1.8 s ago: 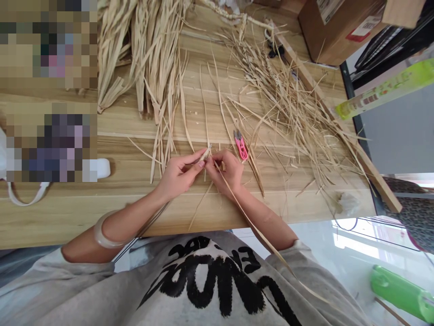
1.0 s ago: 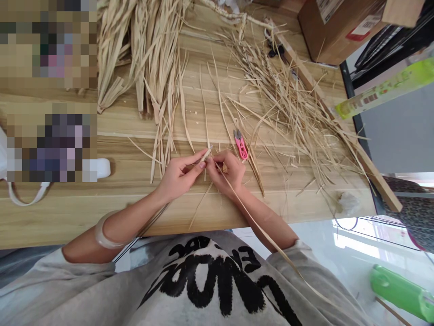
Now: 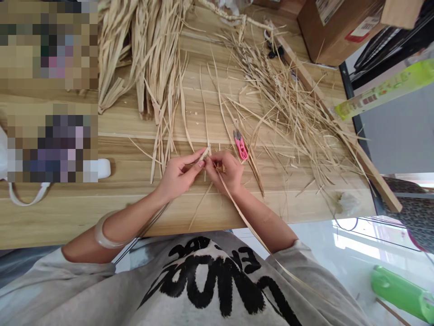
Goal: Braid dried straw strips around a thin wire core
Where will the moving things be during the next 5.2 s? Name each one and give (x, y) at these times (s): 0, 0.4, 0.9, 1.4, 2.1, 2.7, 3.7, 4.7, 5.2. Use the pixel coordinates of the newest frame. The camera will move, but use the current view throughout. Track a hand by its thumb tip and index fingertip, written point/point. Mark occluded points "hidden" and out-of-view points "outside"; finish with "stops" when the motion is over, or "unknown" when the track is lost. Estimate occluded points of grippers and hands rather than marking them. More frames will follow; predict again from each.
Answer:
right hand: (209, 158)/(210, 164) (208, 159)/(209, 165) (214, 155)/(212, 156) (212, 156)/(212, 162) (210, 150)/(212, 156) (209, 150)/(210, 155) (205, 159)/(203, 159) (207, 158)/(207, 162) (207, 158)/(208, 163)

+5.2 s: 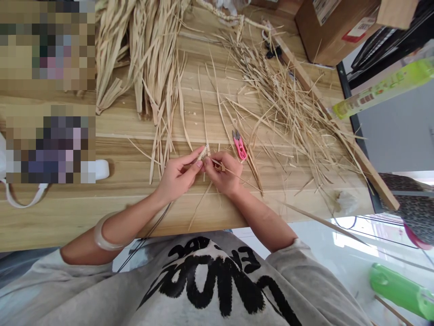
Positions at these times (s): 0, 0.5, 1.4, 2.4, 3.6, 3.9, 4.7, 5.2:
right hand: (206, 158)/(207, 163) (207, 159)/(206, 163) (207, 159)/(207, 163) (208, 151)/(210, 156) (226, 137)/(239, 143) (226, 139)/(227, 141) (235, 136)/(230, 132) (243, 142)/(237, 140)

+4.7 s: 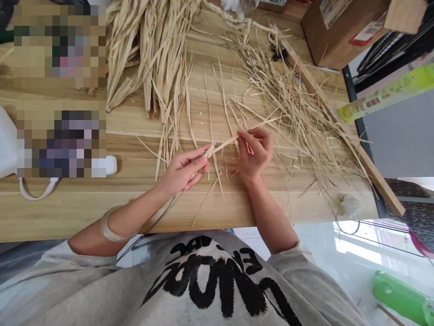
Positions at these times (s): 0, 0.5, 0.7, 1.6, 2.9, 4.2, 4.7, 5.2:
right hand: (241, 136)/(236, 132) (250, 142)/(243, 140) (241, 141)/(237, 144) (214, 158)/(214, 157) (219, 147)/(222, 153) (217, 146)/(217, 151) (216, 148)/(217, 154) (214, 149)/(215, 153)

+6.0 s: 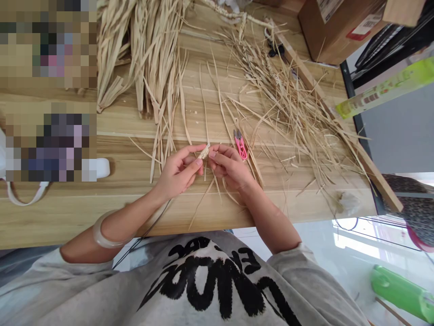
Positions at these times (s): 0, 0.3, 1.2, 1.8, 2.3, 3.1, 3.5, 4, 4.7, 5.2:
straw braid on a wire core: (203, 154) (204, 156) (204, 155) (203, 157) (203, 157) (200, 156) (199, 156) (197, 152) stops
left hand: (208, 160)/(208, 148) (210, 163)/(209, 149) (211, 157)/(206, 158) (209, 159)/(200, 161) (208, 159)/(200, 164) (208, 157)/(199, 161) (207, 156)/(199, 160) (203, 153)/(195, 157) (200, 150)/(194, 153) (200, 150)/(193, 153)
right hand: (207, 153)/(210, 157) (206, 153)/(210, 156) (202, 156)/(206, 160) (201, 159)/(208, 162) (200, 160)/(209, 163) (204, 160)/(206, 162) (208, 159)/(212, 163) (206, 164)/(212, 168) (204, 173)/(207, 170) (205, 175)/(206, 170)

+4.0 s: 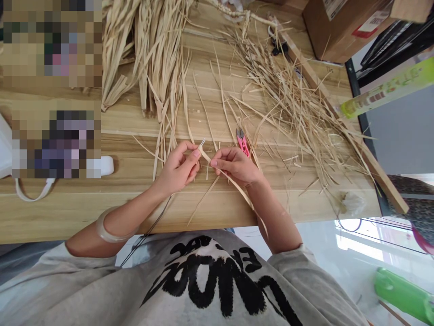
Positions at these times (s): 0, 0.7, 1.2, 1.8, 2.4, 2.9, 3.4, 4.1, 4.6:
straw braid on a wire core: (199, 150) (197, 148) (198, 148) (199, 149) (201, 150) (191, 142) (195, 144) (207, 155) (208, 156)
left hand: (206, 151)/(197, 155) (203, 148)/(196, 152) (202, 148)/(196, 152) (206, 149)/(197, 153) (208, 152)/(199, 156) (199, 142)/(190, 146) (201, 146)/(193, 149) (211, 158)/(204, 161) (210, 160)/(206, 162)
right hand: (208, 162)/(214, 166) (207, 171)/(210, 168) (207, 173)/(209, 168) (207, 158)/(210, 163) (203, 157)/(209, 159) (204, 168)/(204, 164) (206, 155)/(202, 140) (208, 152)/(214, 160) (207, 153)/(209, 158)

